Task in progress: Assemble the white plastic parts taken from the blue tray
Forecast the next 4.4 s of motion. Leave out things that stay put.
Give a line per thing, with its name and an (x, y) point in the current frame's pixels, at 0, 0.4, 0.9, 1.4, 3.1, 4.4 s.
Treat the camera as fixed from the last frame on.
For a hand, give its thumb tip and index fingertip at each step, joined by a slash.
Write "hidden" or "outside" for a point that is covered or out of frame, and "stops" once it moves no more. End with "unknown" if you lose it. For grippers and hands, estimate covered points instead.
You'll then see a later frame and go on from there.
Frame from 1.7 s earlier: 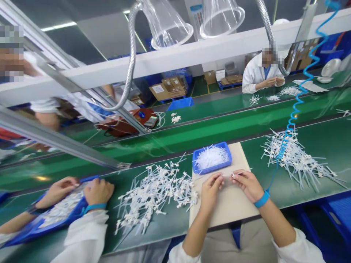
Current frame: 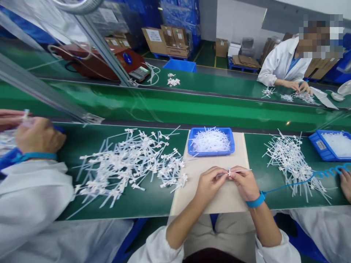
white plastic connector with tubes: (229, 173) (229, 172) (230, 171) (230, 170) (275, 159) hidden
left hand: (226, 174)/(228, 176) (227, 172)/(230, 175) (227, 171)/(229, 172) (227, 170)/(230, 173) (220, 168)/(222, 159) (178, 167)/(183, 161)
right hand: (229, 175)/(230, 172) (228, 173)/(230, 171) (230, 172)/(232, 169) (228, 171)/(231, 170) (267, 163)/(264, 157) (231, 172)/(230, 171)

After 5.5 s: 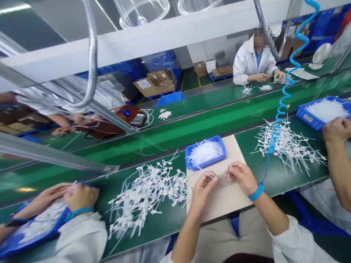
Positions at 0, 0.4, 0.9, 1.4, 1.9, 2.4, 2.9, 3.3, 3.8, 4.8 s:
white plastic connector with tubes: (211, 176) (216, 178) (216, 177) (216, 176) (217, 176) (221, 176) (219, 177) (219, 178) stops
left hand: (216, 178)/(214, 178) (215, 178)/(216, 175) (215, 177)/(213, 179) (215, 177)/(216, 176) (217, 177)/(218, 176) (221, 180)/(220, 180) (220, 179)/(220, 180) (220, 179)/(220, 180) (221, 179)/(221, 182) (221, 178)/(222, 178)
right hand: (229, 168)/(230, 169) (231, 165)/(231, 169) (228, 168)/(231, 172) (228, 170)/(232, 172) (223, 178)/(223, 176) (223, 177)/(223, 176) (222, 178)/(223, 178) (221, 180)/(222, 179) (221, 180)/(222, 180) (223, 179)/(224, 180)

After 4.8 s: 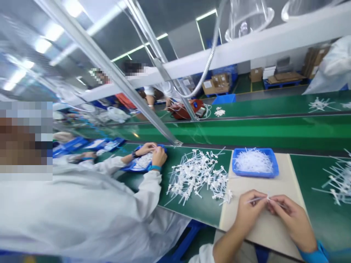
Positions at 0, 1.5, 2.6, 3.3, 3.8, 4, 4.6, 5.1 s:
white plastic connector with tubes: (268, 199) (268, 197) (323, 189) hidden hidden hidden hidden hidden
white plastic connector with tubes: hidden hidden hidden hidden hidden hidden (233, 195) (249, 200)
left hand: (268, 199)/(268, 198) (267, 196)/(266, 195) (265, 197)/(263, 188) (268, 219)/(278, 194) (250, 209)/(252, 196) (233, 202)/(235, 193) (231, 198)/(235, 193) (251, 205)/(251, 195)
right hand: (271, 202)/(269, 203) (271, 198)/(266, 198) (327, 194)/(321, 193) (266, 207)/(262, 205) (274, 202)/(271, 204) (271, 202)/(269, 206) (270, 203)/(267, 205) (274, 205)/(271, 202)

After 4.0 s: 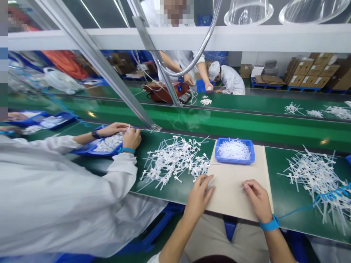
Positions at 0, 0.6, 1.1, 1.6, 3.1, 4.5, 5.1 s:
white plastic connector with tubes: hidden (212, 180) (227, 184) (242, 185) stops
left hand: (211, 185)/(214, 178) (210, 182)/(214, 178) (229, 187)/(229, 179) (239, 187)/(243, 182) (239, 186)/(241, 184) (239, 186)/(242, 183) (239, 187)/(242, 185)

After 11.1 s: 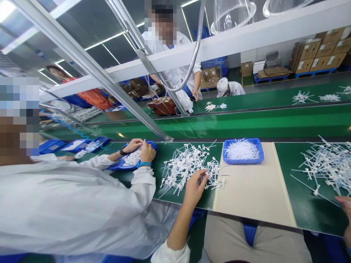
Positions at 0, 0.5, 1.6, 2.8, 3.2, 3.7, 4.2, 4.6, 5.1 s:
white plastic connector with tubes: hidden hidden (204, 154) (253, 152) (255, 153) (255, 151) (260, 157) (259, 156) (264, 156)
left hand: (207, 175)/(208, 172) (210, 173)/(211, 171) (205, 156)/(203, 158) (254, 154)/(248, 154) (257, 155)/(254, 151) (257, 153)/(255, 153) (262, 159)/(259, 159) (260, 157)/(260, 159) (240, 148)/(242, 144)

